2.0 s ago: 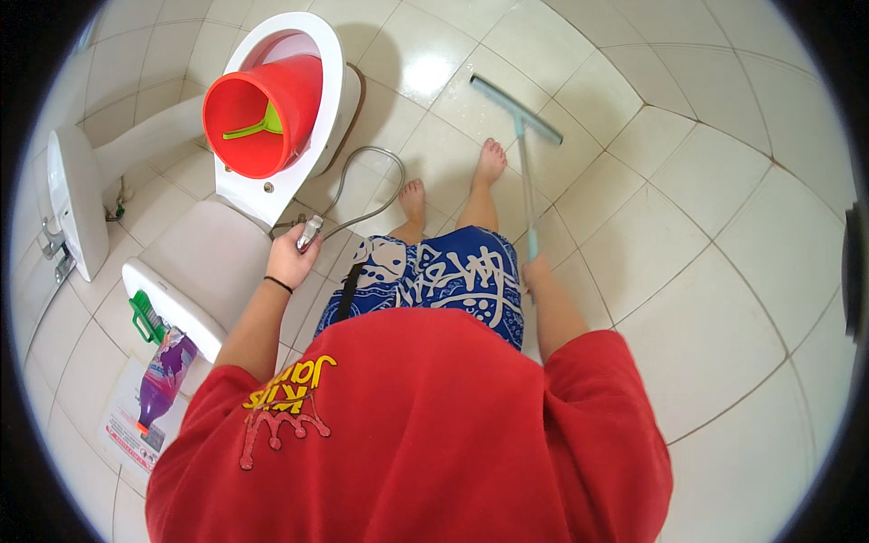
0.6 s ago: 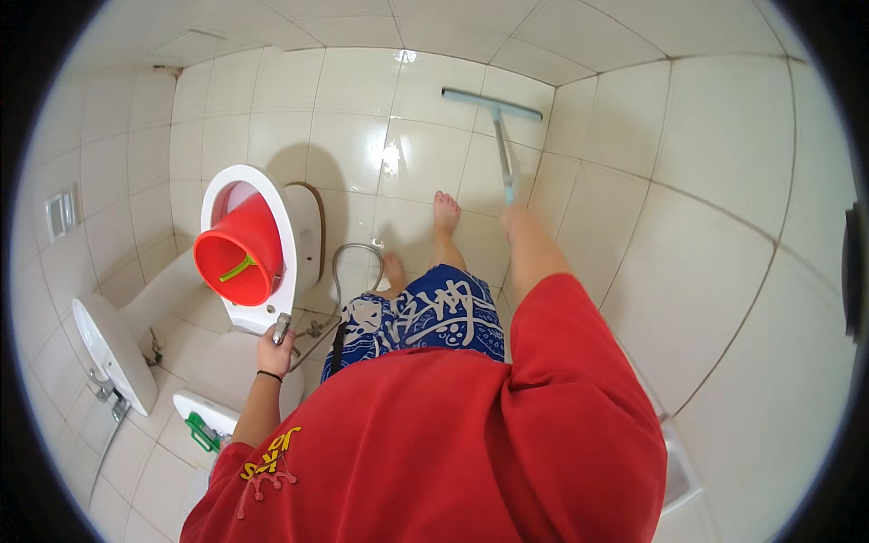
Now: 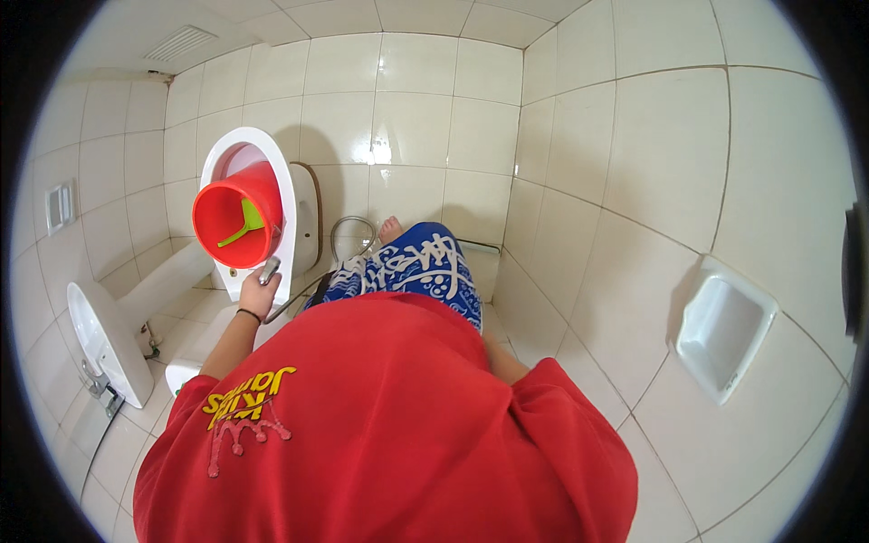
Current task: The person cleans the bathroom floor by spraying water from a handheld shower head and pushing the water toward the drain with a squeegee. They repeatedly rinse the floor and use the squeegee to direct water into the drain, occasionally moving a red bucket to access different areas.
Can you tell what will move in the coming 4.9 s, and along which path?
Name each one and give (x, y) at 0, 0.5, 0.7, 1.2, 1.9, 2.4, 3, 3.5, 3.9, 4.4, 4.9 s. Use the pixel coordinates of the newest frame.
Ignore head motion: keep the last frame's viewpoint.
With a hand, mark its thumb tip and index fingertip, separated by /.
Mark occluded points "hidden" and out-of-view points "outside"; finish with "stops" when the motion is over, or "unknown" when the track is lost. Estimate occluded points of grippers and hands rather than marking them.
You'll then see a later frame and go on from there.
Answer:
light blue floor squeegee: (482, 247) (475, 99) (462, 63) (456, 149) (444, 210) (375, 54) (391, 141) (403, 248) (374, 240) (346, 222) (332, 245)
chrome handheld sprayer with hose: (269, 271) (274, 285) (279, 294) (271, 266) (271, 290) (296, 375) (293, 368) (288, 372) (288, 389) outside outside
left hand: (279, 275)/(276, 270) (282, 284)/(281, 289) (290, 295)/(289, 300) (281, 268)/(278, 268) (278, 292)/(278, 293) (303, 369)/(308, 377) (301, 363)/(303, 369) (296, 370)/(299, 374) (294, 387)/(299, 389) outside unknown
right hand: (473, 332)/(478, 332) (494, 165)/(500, 172) (473, 103)/(473, 112) (471, 227)/(475, 226) (506, 300)/(512, 303) (410, 79)/(428, 83) (457, 192)/(459, 189) (474, 277)/(480, 272) (458, 231)/(462, 228) (399, 182)/(400, 177) (376, 216)/(379, 211)

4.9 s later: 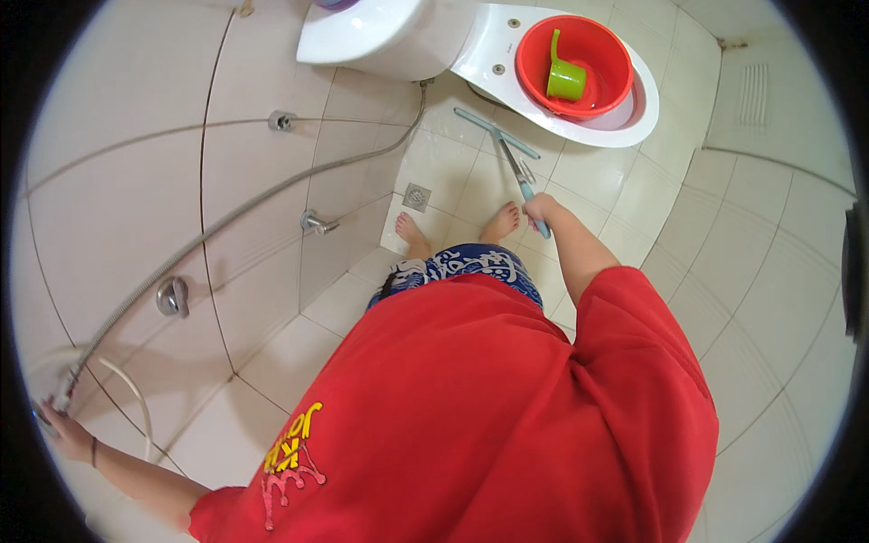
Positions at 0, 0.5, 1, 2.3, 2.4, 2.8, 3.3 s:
light blue floor squeegee: (508, 153) (474, 113) (456, 153) (439, 208) (438, 210) (436, 214) (482, 133)
chrome handheld sprayer with hose: (75, 370) (62, 411) stops
right hand: (523, 212)/(527, 219) (474, 164)/(475, 172) (466, 238)/(472, 239) (454, 277)/(456, 273) (453, 277)/(456, 273) (458, 275)/(460, 276) (502, 188)/(511, 197)

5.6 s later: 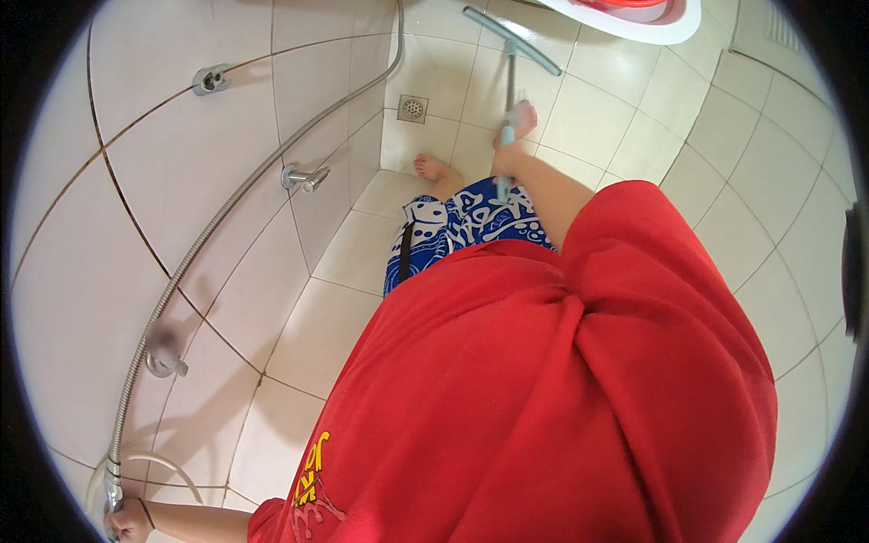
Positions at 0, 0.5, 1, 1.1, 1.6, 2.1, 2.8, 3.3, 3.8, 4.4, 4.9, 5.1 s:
light blue floor squeegee: (511, 79) (461, 112) (444, 132) (442, 136) (513, 134) (590, 163) (579, 206) (552, 191) (475, 174) (422, 177) (556, 209) (511, 196)
chrome handheld sprayer with hose: (113, 502) (110, 503) (109, 503) (108, 503) (102, 462) (58, 303) outside (650, 142) (688, 125) (704, 125) (706, 131) (685, 222)
right hand: (499, 169)/(503, 169) (446, 195)/(452, 201) (439, 196)/(437, 196) (439, 191)/(439, 193) (556, 188)/(559, 193) (589, 244)/(589, 253) (528, 231)/(517, 237) (498, 197)/(494, 195) (400, 186)/(401, 186) (359, 196)/(363, 199) (492, 202)/(482, 199) (442, 183)/(429, 180)

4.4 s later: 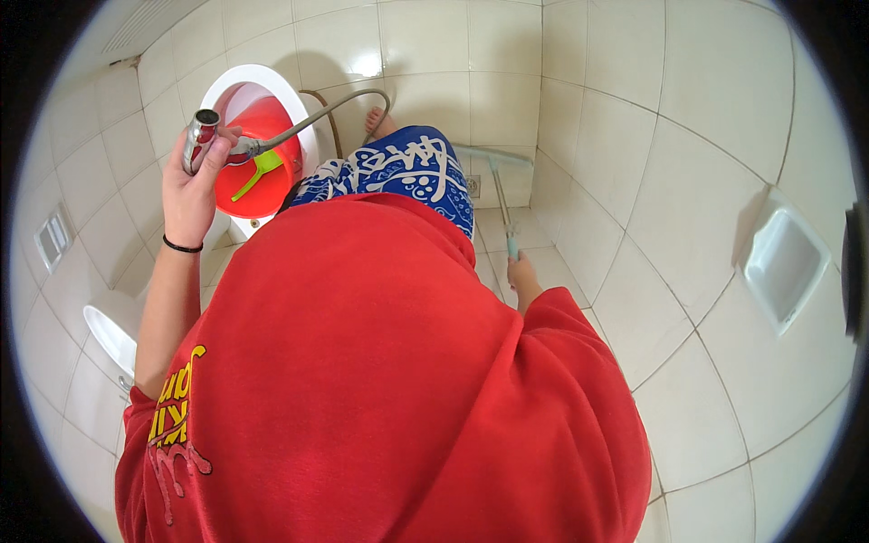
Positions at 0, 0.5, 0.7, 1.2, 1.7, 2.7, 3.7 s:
light blue floor squeegee: (500, 190) (501, 56) (506, 102) (494, 190) (474, 165) (450, 187) (387, 195)
chrome handheld sprayer with hose: (206, 141) (200, 159) (248, 113) (487, 96) (467, 98) (496, 81) (517, 122)
left hand: (220, 139)/(224, 127) (220, 151)/(223, 145) (276, 115)/(276, 106) (495, 119)/(474, 86) (480, 140)/(450, 98) (499, 116)/(476, 84) (505, 148)/(506, 112)
right hand: (511, 255)/(518, 249) (510, 125)/(509, 135) (500, 174)/(498, 186) (481, 258)/(477, 267) (472, 230)/(470, 239) (396, 241)/(386, 251) (283, 256)/(288, 262)

